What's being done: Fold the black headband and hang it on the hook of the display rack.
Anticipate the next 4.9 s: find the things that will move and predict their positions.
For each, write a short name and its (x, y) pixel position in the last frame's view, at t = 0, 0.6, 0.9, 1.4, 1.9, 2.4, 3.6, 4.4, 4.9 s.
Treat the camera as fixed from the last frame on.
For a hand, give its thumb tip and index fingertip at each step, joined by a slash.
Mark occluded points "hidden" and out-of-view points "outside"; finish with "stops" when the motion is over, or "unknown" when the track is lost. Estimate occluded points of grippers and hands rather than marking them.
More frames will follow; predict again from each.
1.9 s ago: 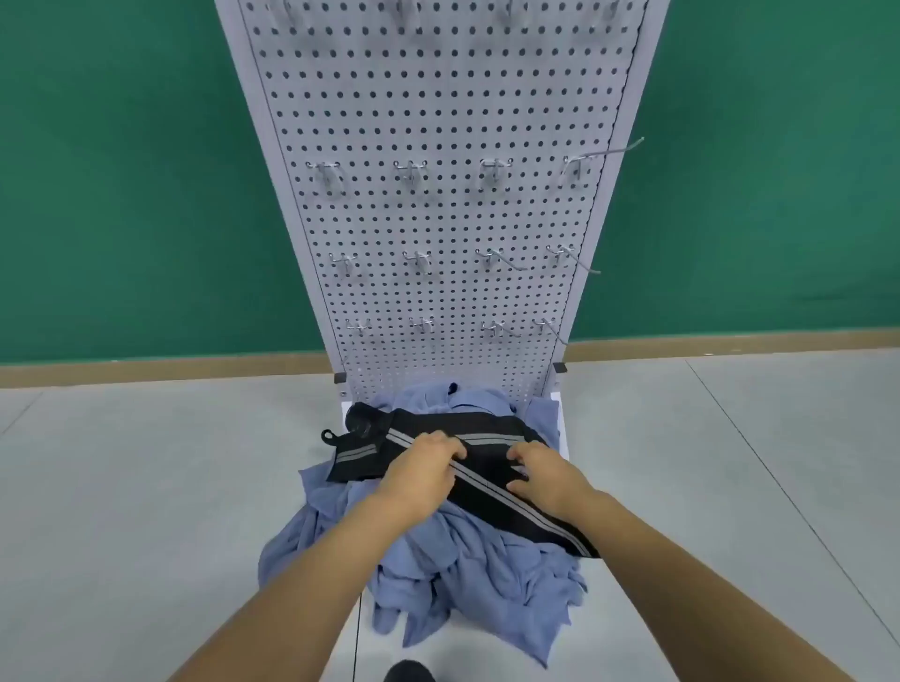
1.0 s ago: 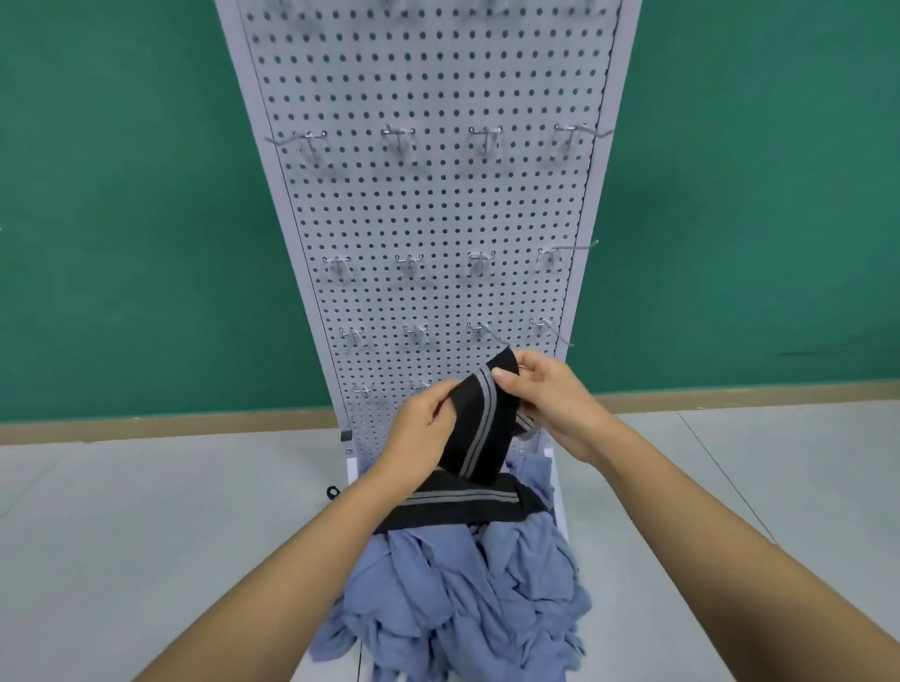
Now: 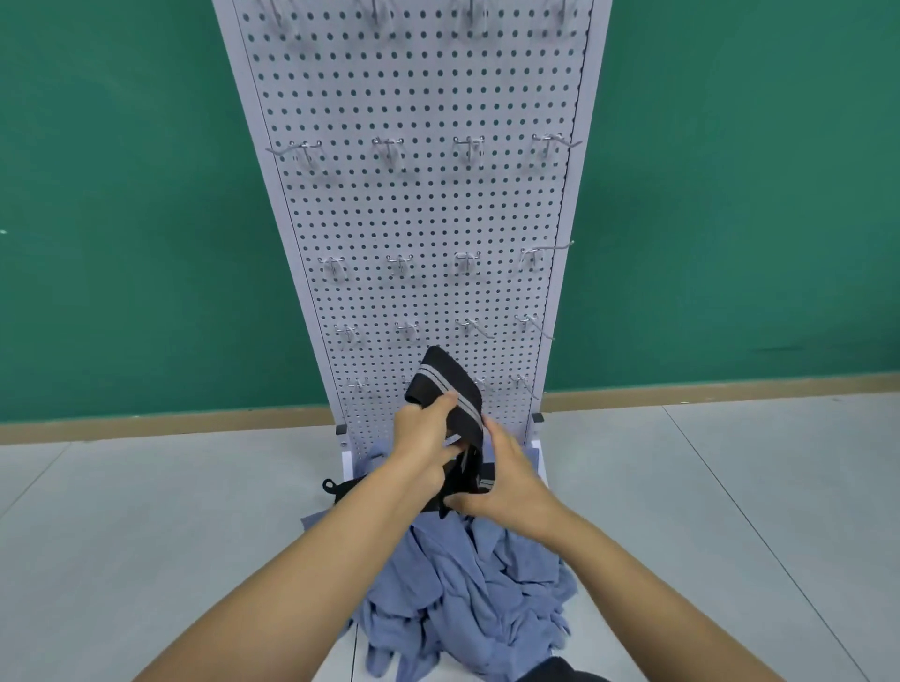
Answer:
black headband with grey stripes: (457, 408) (553, 451) (569, 416) (551, 394) (533, 398) stops
black headband with grey stripes: (429, 496) (429, 496) (429, 496) (429, 496) (429, 496) (432, 484) (469, 464) (457, 423) (492, 454)
left hand: (456, 397)/(457, 398) (549, 489)/(517, 439) (532, 417)/(543, 401) (504, 404)/(514, 376) (504, 442)/(491, 411) (422, 471)/(420, 459) (467, 454)/(452, 407) (424, 407)/(437, 410) (505, 481)/(487, 433)
right hand: (446, 498)/(468, 417) (563, 440)/(557, 433) (599, 422)/(574, 409) (567, 396)/(550, 385) (557, 443)/(564, 417) (461, 476)/(457, 456) (464, 428)/(456, 427) (498, 437)/(487, 411) (504, 432)/(490, 430)

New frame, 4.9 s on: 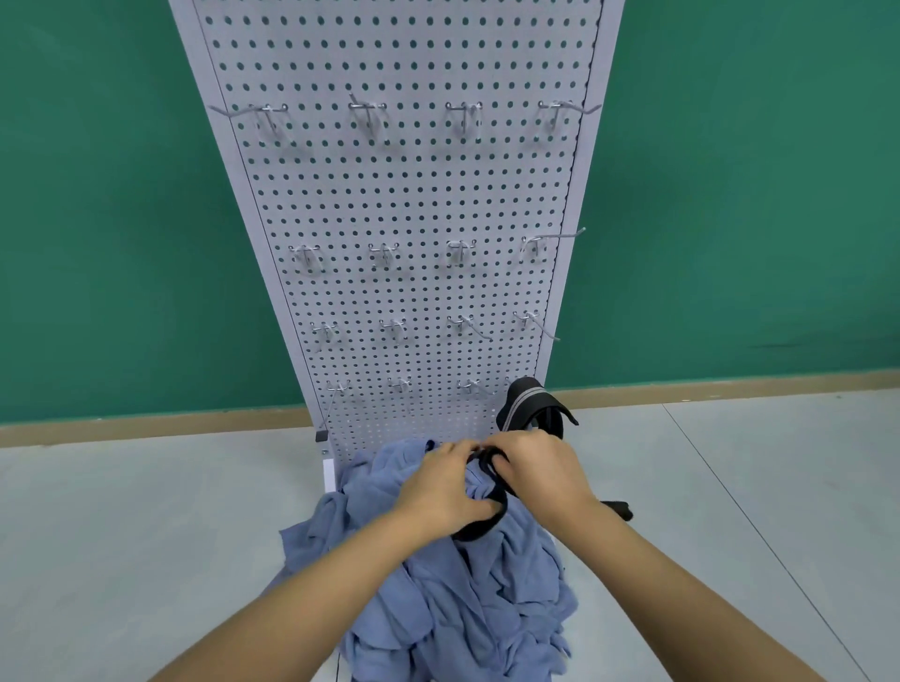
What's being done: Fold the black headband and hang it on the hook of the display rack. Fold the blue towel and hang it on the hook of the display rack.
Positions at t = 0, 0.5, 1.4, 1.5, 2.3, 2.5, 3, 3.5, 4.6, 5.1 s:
black headband with grey stripes: (489, 471) (486, 449) (493, 382) (487, 390) (486, 445) stops
blue towel: hidden hidden hidden hidden (422, 562) (422, 562) (425, 543) (428, 499) hidden (414, 323)
left hand: (504, 503)/(484, 446) (460, 444)/(474, 435) (457, 393)/(477, 377) (474, 405)/(479, 378) (389, 510)/(393, 501) (387, 540)/(396, 528) (400, 529)/(404, 506) (449, 419)/(416, 432) outside (209, 84)/(160, 145)
right hand: (503, 446)/(487, 442) (507, 437)/(508, 439) (514, 401)/(510, 399) (503, 417)/(505, 419) (454, 522)/(447, 505) (439, 555)/(440, 533) (439, 539)/(448, 535) (465, 370)/(464, 378) (544, 118)/(499, 186) outside

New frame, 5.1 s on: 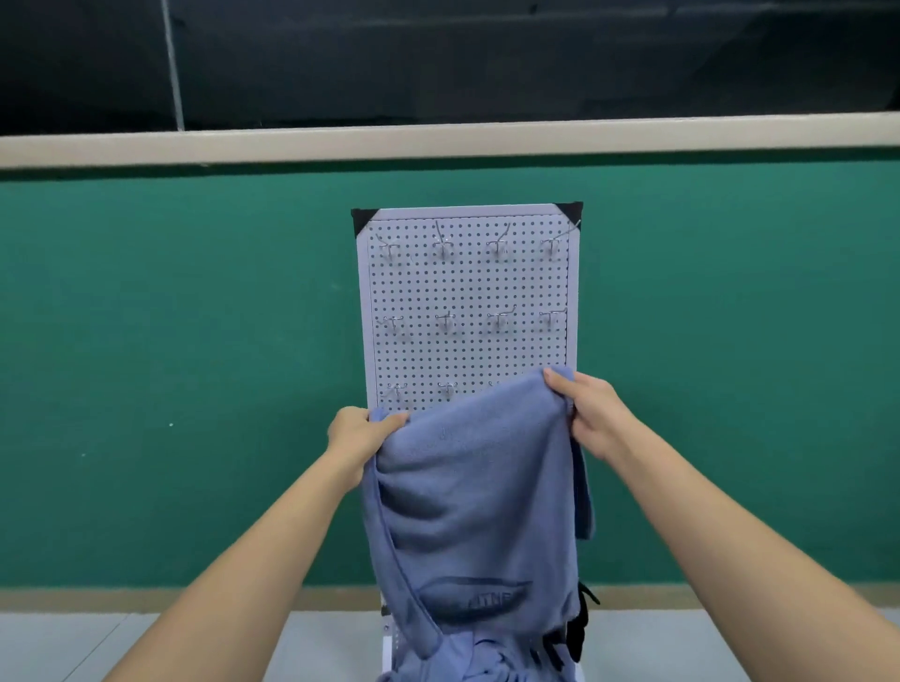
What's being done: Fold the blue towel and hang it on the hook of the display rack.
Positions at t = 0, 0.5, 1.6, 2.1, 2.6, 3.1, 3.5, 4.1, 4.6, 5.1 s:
blue towel: (481, 506) (485, 459) (479, 452) (467, 466) (464, 498) (479, 502) (464, 495) (475, 519) (483, 493) (480, 526)
left hand: (407, 415)/(391, 438) (389, 395)/(385, 397) (399, 383)/(392, 376) (380, 391)/(377, 398) (419, 406)/(422, 413) (469, 407)/(473, 410) (456, 409)/(465, 412) (462, 437)/(442, 445) (469, 432)/(474, 422) (449, 451)/(443, 450)
right hand: (538, 374)/(534, 376) (546, 345)/(539, 346) (572, 371)/(573, 368) (559, 392)/(566, 398) (517, 408)/(519, 410) (484, 411)/(468, 403) (476, 439)/(472, 412) (486, 439)/(497, 439) (487, 419)/(484, 419) (476, 439)/(480, 436)

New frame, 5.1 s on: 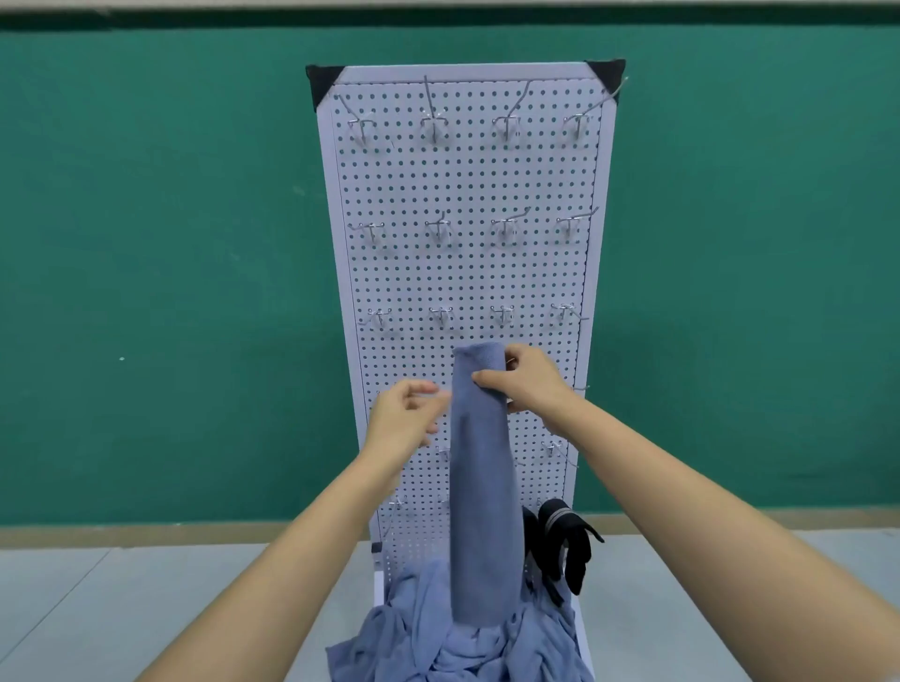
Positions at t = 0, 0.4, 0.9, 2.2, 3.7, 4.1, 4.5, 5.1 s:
blue towel: (484, 478) (468, 416) (451, 521) (451, 522) (449, 524) hidden hidden hidden
blue towel: hidden hidden hidden hidden (470, 669) (452, 579) (477, 552) (460, 501)
left hand: (446, 391)/(437, 388) (479, 457)/(460, 446) (433, 497)/(423, 512) (434, 534)/(430, 520) (469, 577)/(476, 585) (473, 473)/(464, 496) (500, 544)/(493, 533) (439, 440)/(464, 445)
right hand: (479, 375)/(483, 371) (467, 368)/(485, 356) (475, 518)/(489, 483) (471, 532)/(468, 526) (484, 576)/(476, 571) (495, 495)/(496, 505) (486, 449)/(476, 446) (502, 476)/(484, 498)

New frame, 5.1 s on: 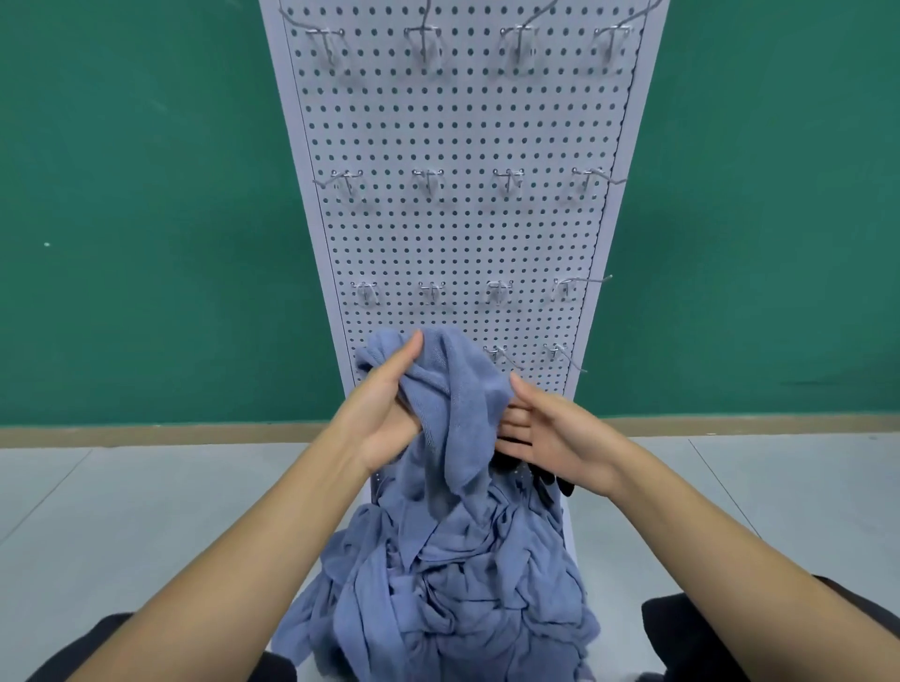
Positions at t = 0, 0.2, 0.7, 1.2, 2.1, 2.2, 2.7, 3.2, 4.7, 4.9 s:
blue towel: (450, 408) (460, 440) (471, 447) (463, 443) (466, 446) (466, 441) (477, 470) (467, 464) (453, 453) (460, 441)
left hand: (424, 336)/(455, 343) (421, 341)/(431, 355) (363, 361)/(366, 379) (361, 385)/(368, 358) (341, 388)/(345, 388) (342, 370)/(339, 387) (428, 370)/(430, 379) (469, 386)/(471, 377) (471, 400)/(459, 366) (449, 394)/(446, 356)
right hand: (502, 380)/(478, 405) (536, 358)/(519, 363) (585, 344)/(569, 340) (563, 386)/(552, 357) (592, 390)/(586, 380) (591, 377)/(589, 373) (510, 381)/(525, 389) (492, 392)/(478, 373) (483, 399)/(457, 387) (487, 396)/(486, 373)

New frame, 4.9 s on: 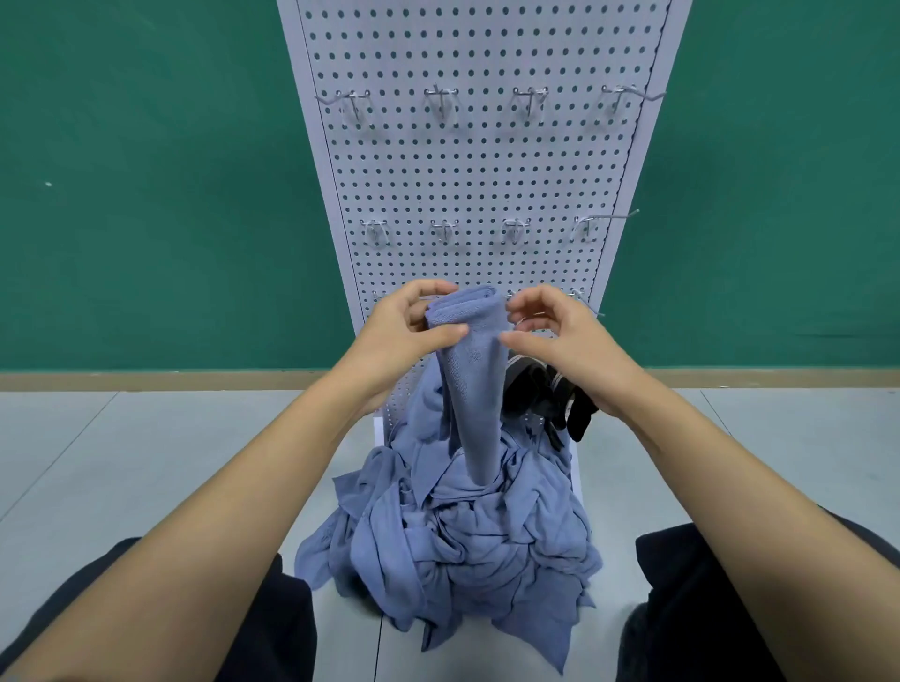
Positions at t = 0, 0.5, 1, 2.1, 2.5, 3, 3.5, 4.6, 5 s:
blue towel: (474, 380) (469, 410) (405, 372) (347, 321) (357, 350) (386, 399) stops
blue towel: hidden hidden hidden hidden hidden hidden (520, 511) (510, 454) (491, 445)
left hand: (463, 332)/(460, 293) (446, 397)/(433, 380) (403, 383)/(402, 367) (347, 344)/(352, 330) (380, 394)/(377, 362) (380, 470)/(364, 452) (494, 488)/(492, 470) (542, 346)/(506, 363) (524, 389)/(510, 371)
right hand: (502, 334)/(501, 311) (469, 332)/(480, 321) (477, 298)/(484, 304) (407, 347)/(405, 339) (387, 401)/(401, 365) (436, 475)/(440, 442) (544, 492)/(544, 475) (551, 318)/(567, 322) (500, 199)/(507, 200)

